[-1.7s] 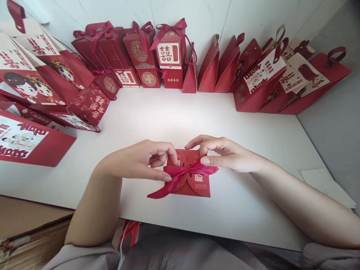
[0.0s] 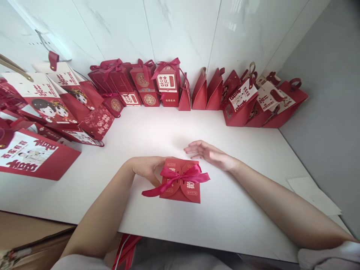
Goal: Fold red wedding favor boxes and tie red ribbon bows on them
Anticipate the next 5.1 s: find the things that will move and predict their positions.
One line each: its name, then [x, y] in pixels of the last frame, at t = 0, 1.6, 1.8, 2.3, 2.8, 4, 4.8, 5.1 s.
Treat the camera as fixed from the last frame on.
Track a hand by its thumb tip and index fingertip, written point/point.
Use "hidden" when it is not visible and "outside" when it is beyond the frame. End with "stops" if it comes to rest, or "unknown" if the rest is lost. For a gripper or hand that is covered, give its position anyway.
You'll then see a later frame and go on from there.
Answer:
red favor box with ribbon bow: [181, 180] [185, 126] [186, 130] [190, 130] [187, 129] [180, 130] [181, 128] [177, 128]
left hand: [161, 197]/[188, 166] [175, 131]/[179, 126] [174, 136]/[175, 120] [181, 146]/[173, 120] [173, 136]/[169, 121] [169, 129]/[176, 125] [169, 130]/[178, 127] [162, 125]/[183, 136]
right hand: [208, 154]/[190, 146] [196, 135]/[192, 124] [197, 137]/[192, 125] [205, 131]/[193, 127] [197, 141]/[205, 120] [189, 145]/[193, 126] [195, 144]/[201, 126] [196, 143]/[195, 131]

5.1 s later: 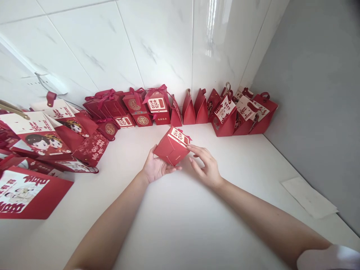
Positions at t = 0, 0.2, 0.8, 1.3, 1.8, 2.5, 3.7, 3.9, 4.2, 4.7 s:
red favor box with ribbon bow: [172, 146] [174, 147] [175, 149] [176, 149] [178, 148] [182, 151] [183, 149] [183, 149] [183, 150] [180, 150]
left hand: [158, 144]/[178, 153] [158, 144]/[181, 156] [162, 147]/[182, 156] [162, 147]/[183, 159] [161, 147]/[181, 154] [174, 158]/[174, 144] [173, 156]/[175, 143] [173, 156]/[175, 143] [173, 156]/[175, 143] [172, 154]/[172, 145]
right hand: [192, 159]/[188, 148] [192, 159]/[188, 147] [192, 162]/[189, 148] [192, 163]/[190, 146] [195, 162]/[191, 146] [196, 152]/[192, 144] [196, 151]/[193, 144] [196, 151]/[193, 144] [196, 151]/[193, 145] [191, 155]/[193, 144]

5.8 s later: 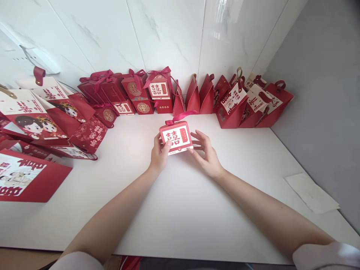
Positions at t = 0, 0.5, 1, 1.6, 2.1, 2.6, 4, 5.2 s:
red favor box with ribbon bow: [176, 138] [176, 139] [178, 139] [180, 136] [171, 131] [174, 134] [182, 132] [187, 144]
left hand: [170, 141]/[165, 133] [164, 139]/[169, 135] [166, 140]/[169, 135] [166, 138]/[164, 130] [154, 133]/[171, 133] [154, 132]/[179, 140] [165, 138]/[178, 135] [176, 157]/[174, 131]
right hand: [190, 150]/[196, 131] [189, 153]/[193, 131] [189, 153]/[194, 131] [190, 151]/[195, 130] [190, 155]/[189, 134] [188, 158]/[192, 131] [192, 149]/[197, 131] [209, 135]/[199, 133]

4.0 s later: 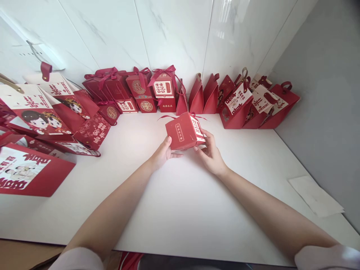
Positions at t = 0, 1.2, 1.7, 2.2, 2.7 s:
red favor box with ribbon bow: [185, 131] [190, 143] [192, 149] [186, 164] [192, 168]
left hand: [168, 136]/[181, 134] [179, 155]/[178, 130] [177, 144]/[172, 130] [169, 140]/[167, 135] [199, 188]/[198, 148]
right hand: [195, 147]/[201, 130] [213, 135]/[203, 132] [216, 134]/[203, 133] [222, 131]/[207, 133] [216, 134]/[205, 136]

